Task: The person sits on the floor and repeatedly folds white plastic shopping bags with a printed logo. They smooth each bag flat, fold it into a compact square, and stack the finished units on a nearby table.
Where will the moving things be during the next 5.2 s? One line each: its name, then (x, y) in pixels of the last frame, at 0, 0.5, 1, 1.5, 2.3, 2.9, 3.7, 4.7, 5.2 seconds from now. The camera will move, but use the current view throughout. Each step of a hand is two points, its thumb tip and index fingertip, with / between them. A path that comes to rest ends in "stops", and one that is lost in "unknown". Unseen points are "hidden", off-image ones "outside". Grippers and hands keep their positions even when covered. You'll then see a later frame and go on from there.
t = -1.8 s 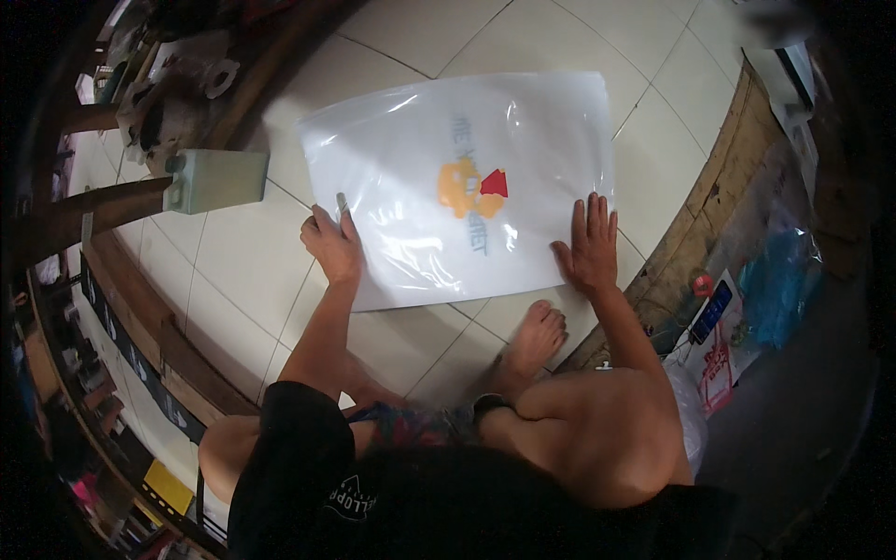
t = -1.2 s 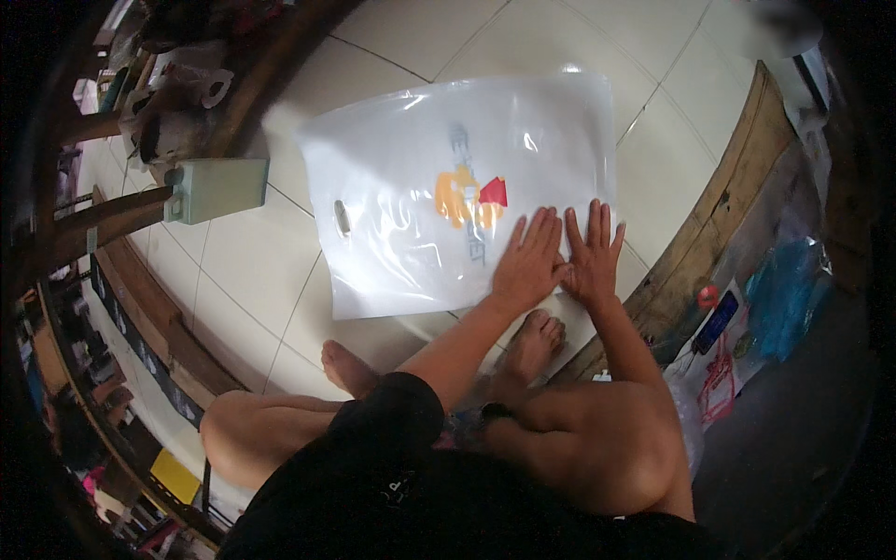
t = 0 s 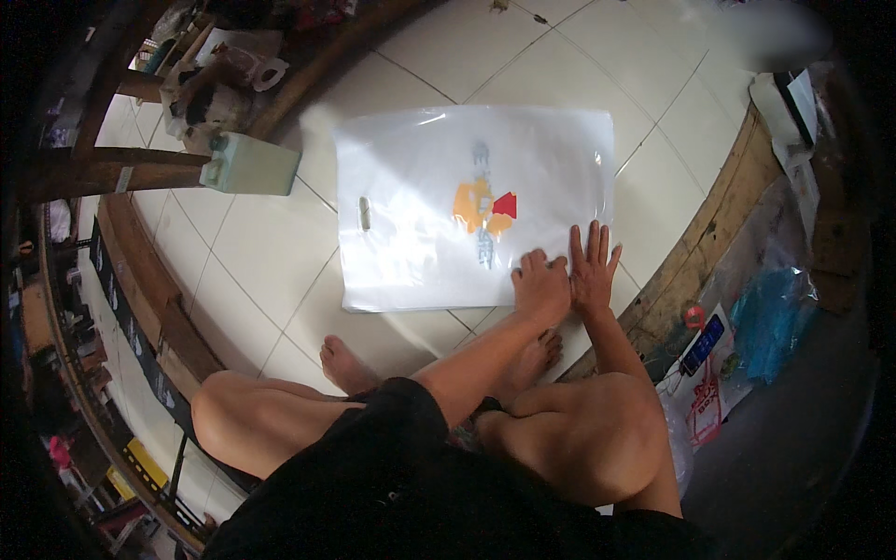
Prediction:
left hand: (557, 275)/(553, 258) (403, 268)/(381, 242) (425, 260)/(405, 233) (530, 216)/(515, 198) (387, 207)/(381, 202) (432, 183)/(421, 170) (418, 166)/(405, 141) (491, 287)/(479, 296) (485, 284)/(483, 301)
right hand: (560, 259)/(577, 225) (557, 262)/(576, 225) (547, 214)/(567, 173) (545, 217)/(561, 176) unknown

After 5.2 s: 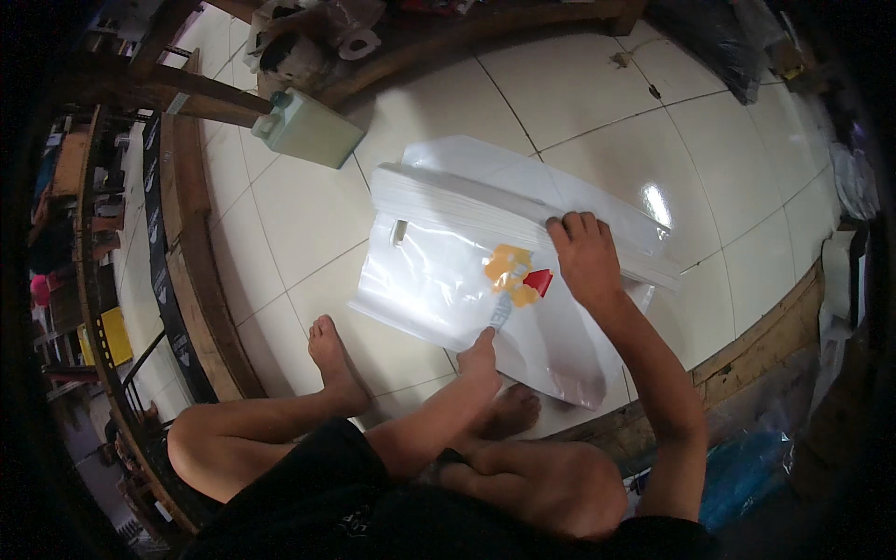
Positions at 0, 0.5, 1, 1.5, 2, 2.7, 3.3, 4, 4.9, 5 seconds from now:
stack of white plastic bags with printed logo: (510, 266) (507, 263) (498, 284) (483, 281) (482, 286) (471, 287) (481, 215) (623, 191) (604, 205) (641, 215)
left hand: (491, 330)/(483, 342) (490, 328)/(498, 330) (489, 331)/(493, 328) (489, 324)/(504, 322) (479, 318)/(501, 314) (476, 305)/(471, 301) (481, 281)/(445, 212) (514, 338)/(493, 176) (503, 304)/(511, 185) (502, 305)/(510, 184)
right hand: (566, 236)/(558, 218) (567, 195)/(561, 169) (544, 292)/(542, 257) (538, 245)/(544, 199) (531, 280)/(541, 251) (490, 305)/(506, 275) (506, 286)/(591, 194) (670, 315)/(668, 232) unknown

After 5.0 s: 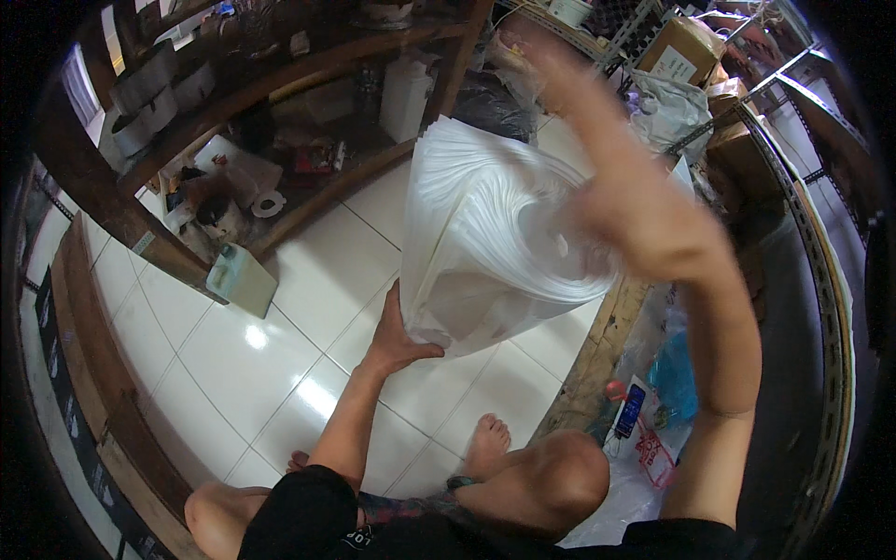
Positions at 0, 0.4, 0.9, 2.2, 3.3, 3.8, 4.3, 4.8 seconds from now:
stack of white plastic bags with printed logo: (497, 252) (493, 247) (487, 251) (506, 258) (513, 264) (489, 266) (477, 277) (506, 277)
left hand: (443, 357)/(408, 281) (439, 355)/(406, 286) (442, 355)/(410, 286) (466, 357)/(422, 292) (459, 358)/(414, 291) (455, 359)/(421, 299) stops
right hand: (526, 234)/(512, 52) (503, 183)/(499, 62) (463, 140)/(457, 81) (517, 364)/(468, 124) (465, 186)/(460, 102) (515, 313)/(487, 100) (506, 330)/(485, 86) (553, 252)/(537, 111)

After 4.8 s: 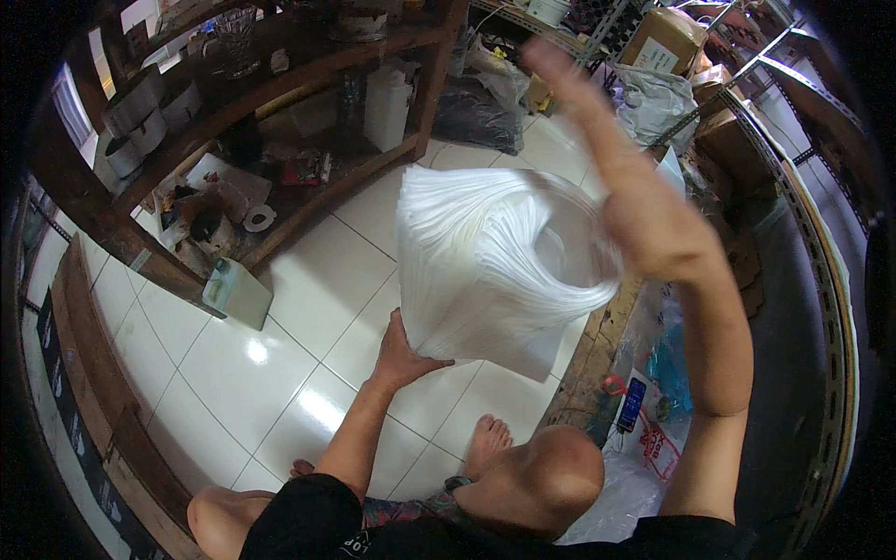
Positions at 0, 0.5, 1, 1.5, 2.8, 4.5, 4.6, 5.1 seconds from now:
stack of white plastic bags with printed logo: (493, 277) (482, 278) (471, 279) (442, 283) (436, 257) (375, 276) (372, 275) (429, 277)
right hand: (519, 244)/(498, 109) (457, 300)/(428, 107) (565, 163)/(530, 70) (508, 312)/(492, 132) (487, 223)/(499, 77) (433, 355)/(466, 325) (434, 356)/(465, 326) (483, 329)/(486, 309)

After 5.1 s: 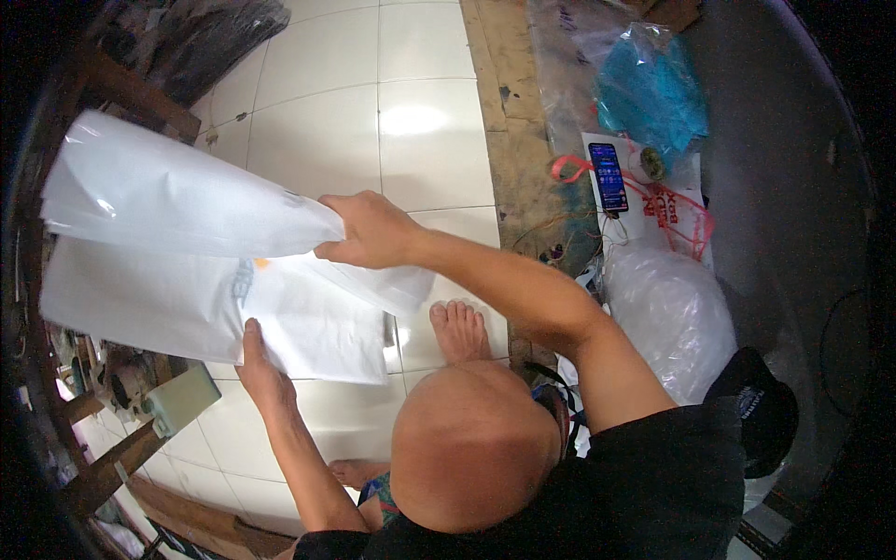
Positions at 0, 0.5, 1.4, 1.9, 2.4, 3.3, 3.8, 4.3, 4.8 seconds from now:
stack of white plastic bags with printed logo: (238, 259) (315, 288) (323, 267) (316, 268) (320, 264) (323, 259) (329, 254) (328, 257) (324, 250)
left hand: (251, 319)/(249, 311) (304, 332)/(311, 330) (306, 330)/(311, 328) (304, 330)/(313, 326) (310, 326)/(310, 343) (307, 329)/(303, 343) (300, 319)/(299, 333) (300, 320)/(294, 337) (320, 318)/(321, 330)
right hand: (325, 255)/(322, 224) (344, 261)/(346, 221) (345, 206)/(328, 187) (359, 201)/(364, 172) (356, 185)/(368, 172) (361, 180)/(374, 170) (362, 178)/(374, 165) (359, 182)/(370, 173) (330, 164)/(333, 149)

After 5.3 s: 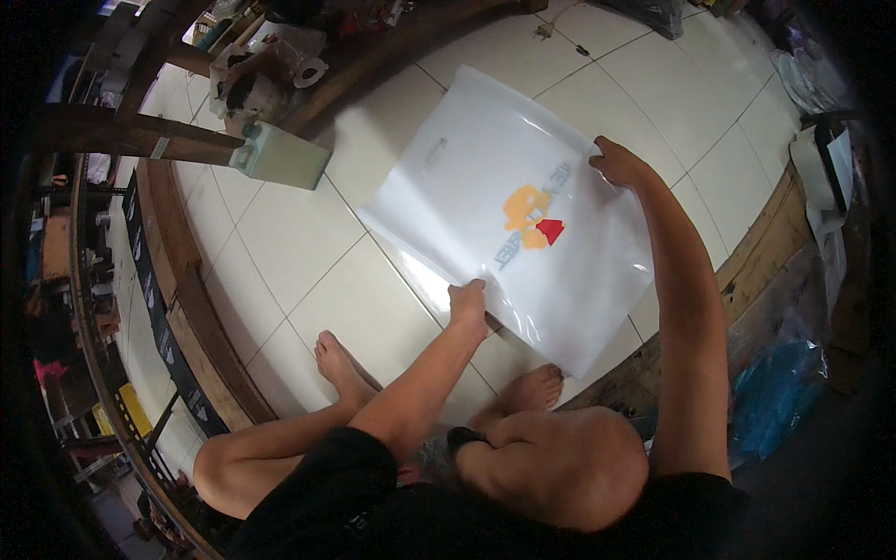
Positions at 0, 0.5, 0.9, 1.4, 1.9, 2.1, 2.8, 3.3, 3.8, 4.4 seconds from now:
left hand: (482, 279)/(470, 281) (477, 279)/(463, 285) (453, 296)/(432, 302) (414, 150)/(396, 139) (447, 150)/(432, 126) (447, 149)/(435, 130) (448, 147)/(431, 125) (450, 144)/(432, 128) (407, 143)/(399, 136) (483, 324)/(489, 339)
right hand: (591, 159)/(597, 147) (593, 161)/(598, 153) (593, 160)/(601, 152) (634, 297)/(634, 306) (619, 302)/(626, 310) (621, 305)/(627, 314) (623, 311)/(623, 322) (615, 305)/(625, 316) (624, 306)/(638, 314) (638, 208)/(645, 196)

